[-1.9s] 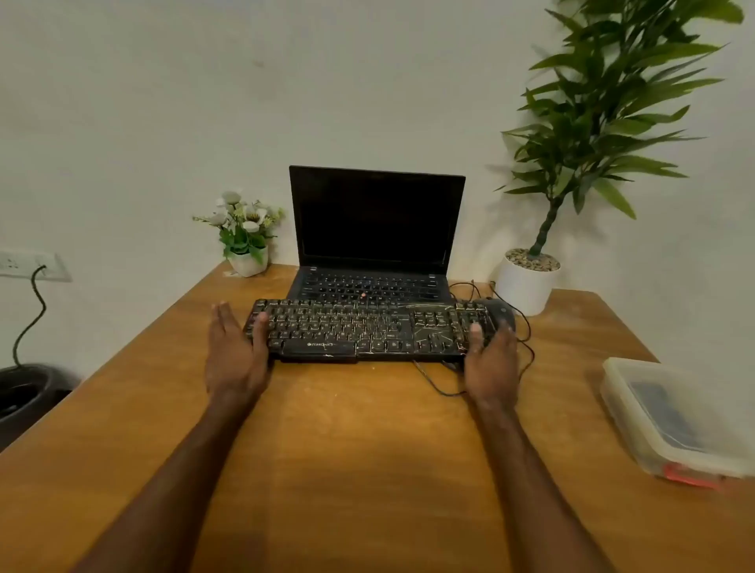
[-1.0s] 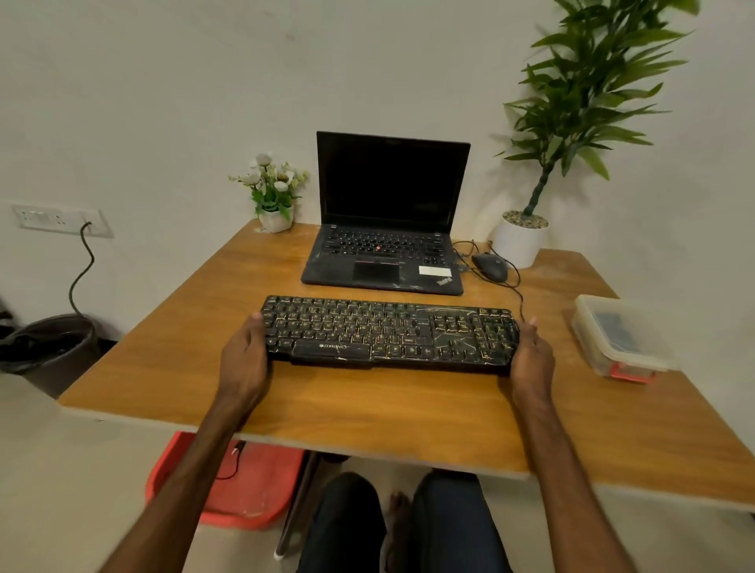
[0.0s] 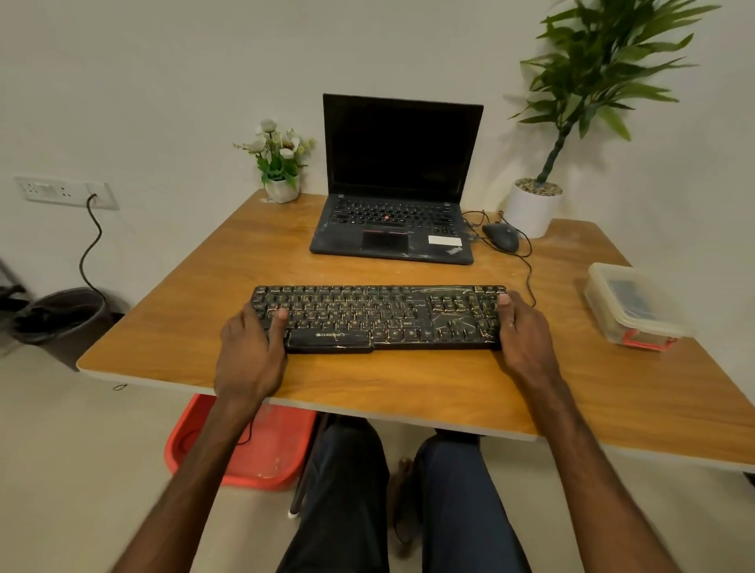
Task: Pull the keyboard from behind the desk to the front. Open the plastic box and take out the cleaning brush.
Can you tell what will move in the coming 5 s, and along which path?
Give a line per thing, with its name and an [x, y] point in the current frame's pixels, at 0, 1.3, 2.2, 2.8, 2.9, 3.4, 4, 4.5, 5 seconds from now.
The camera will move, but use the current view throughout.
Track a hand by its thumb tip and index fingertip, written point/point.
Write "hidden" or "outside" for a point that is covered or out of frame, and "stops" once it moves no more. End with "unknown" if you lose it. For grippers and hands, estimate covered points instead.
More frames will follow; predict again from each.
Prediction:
black keyboard with gold markings: [380, 318] [362, 321] stops
clear plastic box with red latches: [632, 314] [639, 310] [591, 330] [580, 330] [580, 331] [584, 327] [588, 331] [592, 329] [594, 335]
translucent plastic lid: [639, 300] [646, 296] [595, 315] [588, 318] [588, 318] [591, 315] [651, 297] [646, 342] [656, 347]
left hand: [280, 311]/[252, 310] [604, 345]/[596, 291] [601, 358]/[560, 303] [606, 372]/[568, 309] [605, 372]/[563, 313] [606, 367]/[568, 307] [616, 364]/[565, 311] [618, 366]/[552, 305] [618, 369]/[557, 314]
right hand: [505, 291]/[496, 299] [626, 277]/[651, 267] [564, 314]/[600, 289] [555, 334]/[576, 296] [554, 339]/[575, 299] [575, 328]/[578, 300] [699, 289]/[656, 287] [683, 348]/[687, 358] [593, 308]/[600, 298]

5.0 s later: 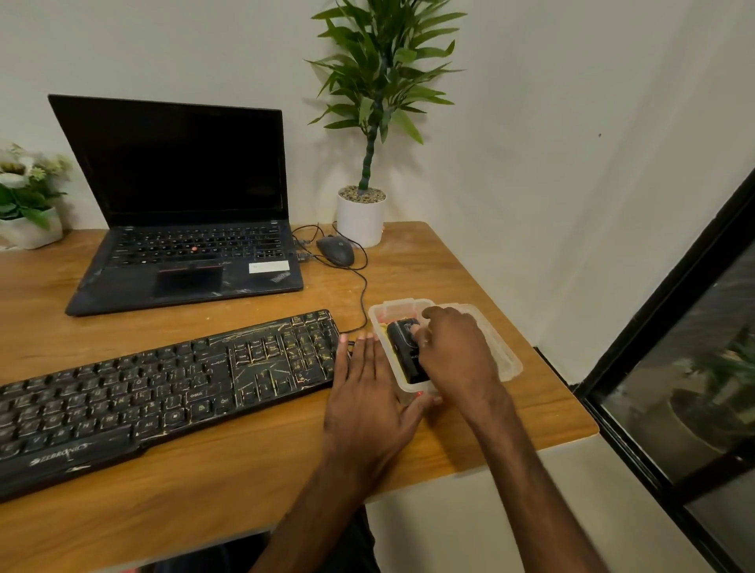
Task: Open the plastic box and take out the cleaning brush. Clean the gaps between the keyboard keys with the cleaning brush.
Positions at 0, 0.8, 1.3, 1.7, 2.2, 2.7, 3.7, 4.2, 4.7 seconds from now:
black cleaning brush: [409, 350] [395, 324] [297, 428] [301, 427] [304, 399] [314, 415] [304, 395] [350, 328] [331, 306]
left hand: [440, 389]/[385, 334] [369, 398]/[358, 351] [276, 421]/[282, 391] [282, 426]/[291, 403] [276, 427]/[273, 401] [290, 437]/[287, 413] [286, 430]/[278, 413] [273, 408]/[242, 343] [275, 344]/[250, 305]
right hand: [415, 322]/[422, 307] [403, 283]/[393, 283] [294, 426]/[292, 377] [288, 427]/[288, 384] [296, 418]/[314, 370] [302, 427]/[307, 396] [298, 409]/[315, 363] [342, 345]/[366, 286] [334, 320]/[321, 265]

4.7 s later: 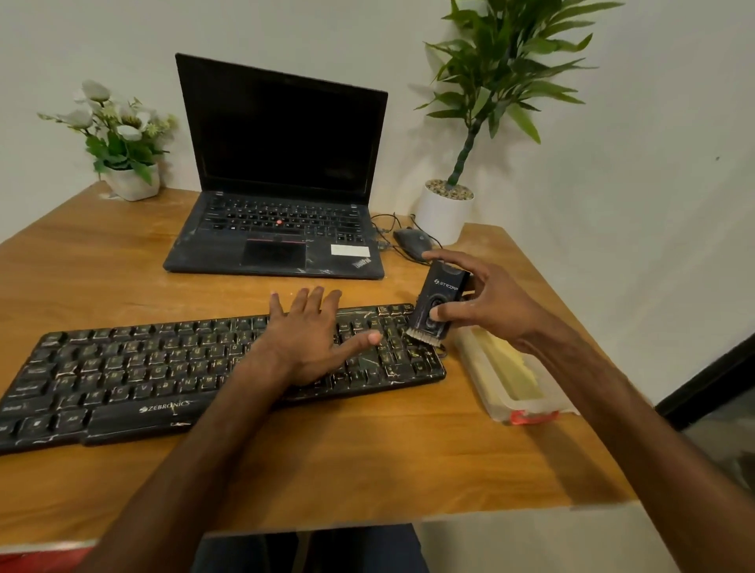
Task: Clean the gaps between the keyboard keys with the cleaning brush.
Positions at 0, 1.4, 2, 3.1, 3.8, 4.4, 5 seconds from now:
black cleaning brush: [438, 302] [439, 314] [443, 360] [427, 285] [429, 280] [412, 303] [416, 298]
left hand: [376, 333]/[338, 287] [370, 410]/[351, 302] [385, 414]/[370, 295] [385, 427]/[371, 300] stops
right hand: [433, 318]/[426, 257] [433, 331]/[425, 270] [443, 378]/[430, 313] [419, 306]/[417, 250] [420, 301]/[416, 246] [408, 321]/[400, 264] [414, 315]/[393, 261]

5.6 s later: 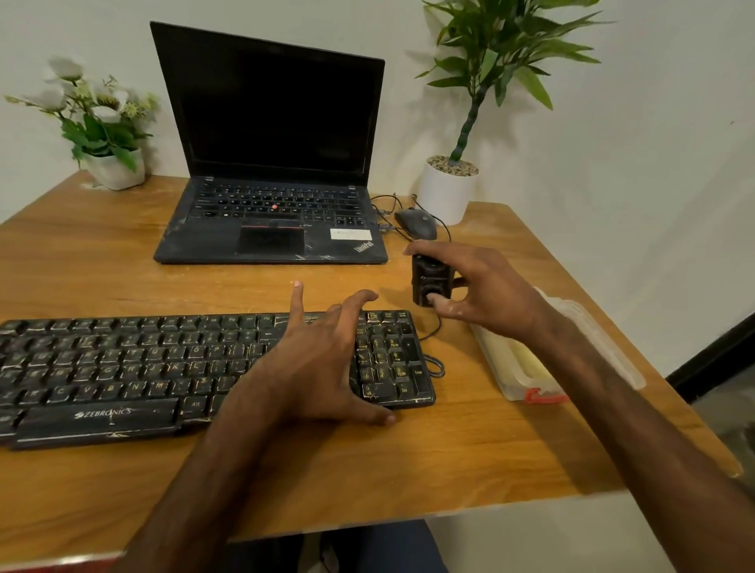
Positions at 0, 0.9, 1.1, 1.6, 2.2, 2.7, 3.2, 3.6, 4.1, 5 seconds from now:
black cleaning brush: [433, 279] [397, 291] [417, 263] [426, 328] [448, 329] [419, 315] [429, 332] [406, 282] [410, 289] [436, 371]
left hand: [401, 417]/[376, 283] [404, 419]/[371, 275] [402, 415]/[367, 272] [390, 416]/[356, 271] [391, 415]/[355, 275] [389, 416]/[352, 276] [389, 416]/[353, 276] [395, 413]/[355, 273] [393, 415]/[355, 275] [372, 425]/[342, 278]
right hand: [426, 300]/[409, 242] [394, 305]/[379, 243] [409, 283]/[401, 222] [422, 348]/[407, 281] [438, 351]/[440, 282] [411, 335]/[404, 277] [421, 358]/[418, 297] [396, 305]/[393, 246] [398, 314]/[396, 254] [425, 402]/[413, 330]

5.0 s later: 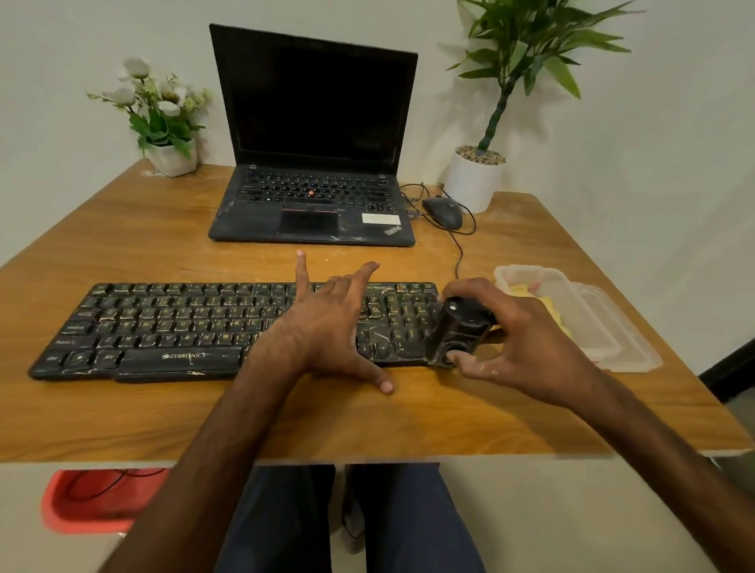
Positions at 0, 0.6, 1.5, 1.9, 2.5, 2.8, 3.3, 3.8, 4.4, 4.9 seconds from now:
black cleaning brush: [458, 332] [431, 318] [417, 297] [417, 280] [406, 268] [421, 256] [423, 265] [440, 255] [436, 267] [395, 264]
right hand: [447, 361]/[438, 295] [423, 340]/[419, 277] [409, 317]/[403, 257] [410, 298]/[406, 243] [403, 286]/[389, 232] [417, 276]/[405, 222] [418, 281]/[413, 228] [433, 276]/[422, 223] [430, 285]/[421, 234] [393, 281]/[380, 227]

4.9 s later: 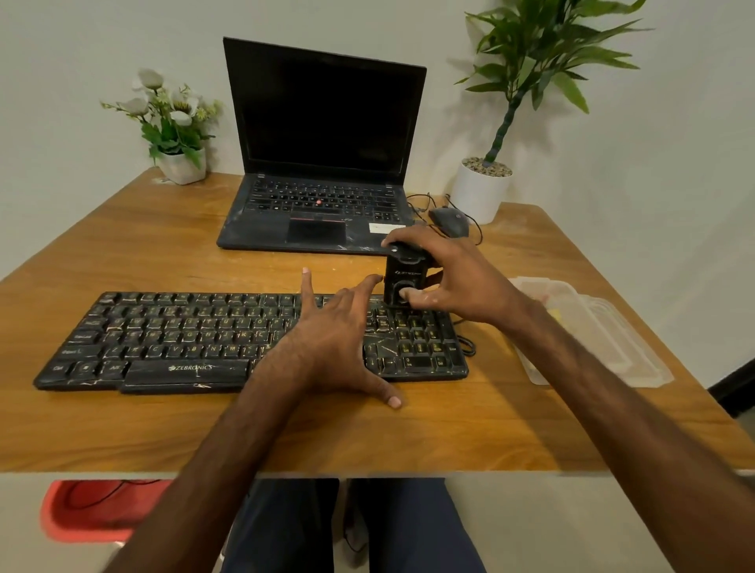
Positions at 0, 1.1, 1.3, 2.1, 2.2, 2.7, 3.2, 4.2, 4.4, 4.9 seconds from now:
black cleaning brush: [405, 275] [421, 320] [422, 284] [430, 286] [426, 288] [430, 275] [408, 294] [424, 283] [411, 295] [402, 311]
right hand: [402, 292]/[389, 238] [417, 330]/[401, 278] [418, 301]/[405, 248] [423, 304]/[429, 249] [416, 306]/[419, 255] [426, 281]/[431, 237] [402, 309]/[405, 253] [415, 301]/[419, 249] [407, 313]/[405, 261] [400, 330]/[395, 281]

